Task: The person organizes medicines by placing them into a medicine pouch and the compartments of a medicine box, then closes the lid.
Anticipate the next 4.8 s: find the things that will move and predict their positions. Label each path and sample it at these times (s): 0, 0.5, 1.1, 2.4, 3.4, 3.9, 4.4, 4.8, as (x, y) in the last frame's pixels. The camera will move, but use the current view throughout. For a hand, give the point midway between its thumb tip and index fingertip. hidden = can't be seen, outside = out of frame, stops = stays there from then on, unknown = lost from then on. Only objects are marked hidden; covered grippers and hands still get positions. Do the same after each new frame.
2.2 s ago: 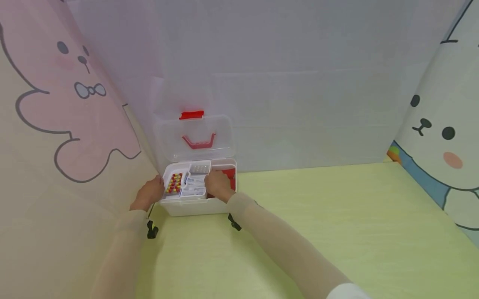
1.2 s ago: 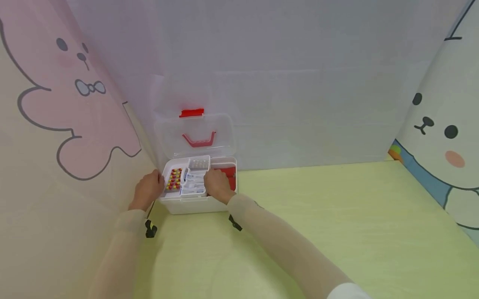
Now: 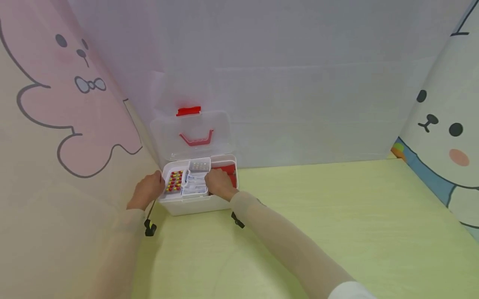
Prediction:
white medicine box with clear lid and red handle: (200, 185) (200, 185) (200, 185) (199, 186) (214, 187) (232, 188) (257, 191) (276, 193)
white compartment tray with medicines: (186, 179) (188, 178) (187, 179) (270, 188) stops
left hand: (160, 180) (160, 180) (159, 178) (161, 180) (173, 181) (191, 183) (214, 183) (230, 184)
right hand: (209, 180) (210, 179) (208, 176) (236, 173) (252, 179) (270, 179) (298, 184) (318, 186)

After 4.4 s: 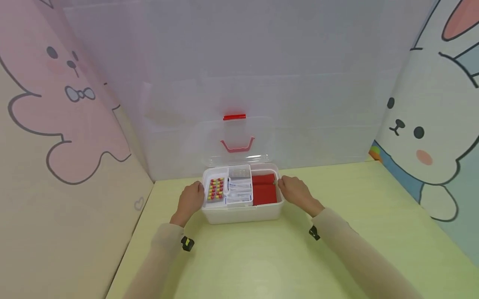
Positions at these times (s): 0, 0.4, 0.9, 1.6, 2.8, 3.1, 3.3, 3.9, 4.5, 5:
white medicine box with clear lid and red handle: (242, 193) (260, 194) (269, 196) stops
white compartment tray with medicines: (228, 186) (228, 186) (228, 186) (228, 186) (257, 184) (258, 186) (257, 184) (256, 186) stops
left hand: (202, 187) (217, 188) (225, 189) (225, 187) (225, 192) (224, 195) (223, 193) (226, 194) (227, 191) (227, 183)
right hand: (281, 185) (299, 187) (309, 188) (299, 187) (281, 201) stops

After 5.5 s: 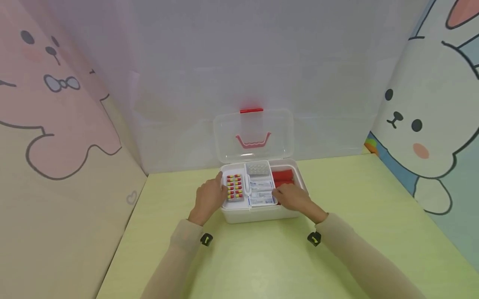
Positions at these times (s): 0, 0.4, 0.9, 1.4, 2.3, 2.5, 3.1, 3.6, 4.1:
left hand: (222, 179) (221, 179) (221, 179) (222, 180) (223, 180) (223, 179) (216, 175) (211, 158) (208, 142)
right hand: (277, 196) (275, 194) (272, 191) (273, 194) (275, 195) (275, 194) (275, 188) (287, 160) (295, 133)

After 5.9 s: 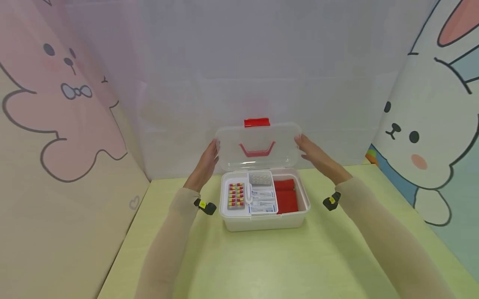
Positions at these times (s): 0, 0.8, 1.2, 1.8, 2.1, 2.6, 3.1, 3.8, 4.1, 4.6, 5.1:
left hand: (215, 139) (213, 153) (214, 161) (217, 175) (219, 182) (221, 193) (224, 198) (228, 202) stops
right hand: (294, 136) (304, 150) (306, 157) (306, 170) (305, 177) (303, 191) (303, 196) (302, 200) stops

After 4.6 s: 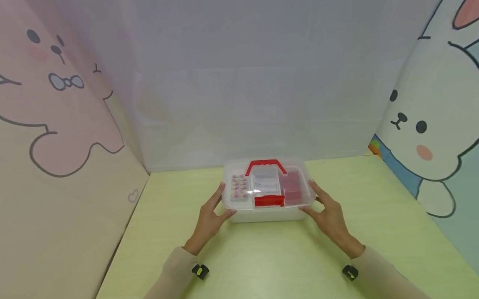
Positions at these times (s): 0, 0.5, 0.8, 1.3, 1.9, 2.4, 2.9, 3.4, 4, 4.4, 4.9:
left hand: (229, 198) (231, 196) (231, 196) (231, 199) (235, 197) (240, 197) (240, 197) (240, 197) (238, 197) (230, 194) (230, 193)
right hand: (305, 197) (303, 194) (303, 193) (303, 196) (298, 195) (285, 183) (274, 184) (273, 198) (274, 200) (281, 195) (294, 189)

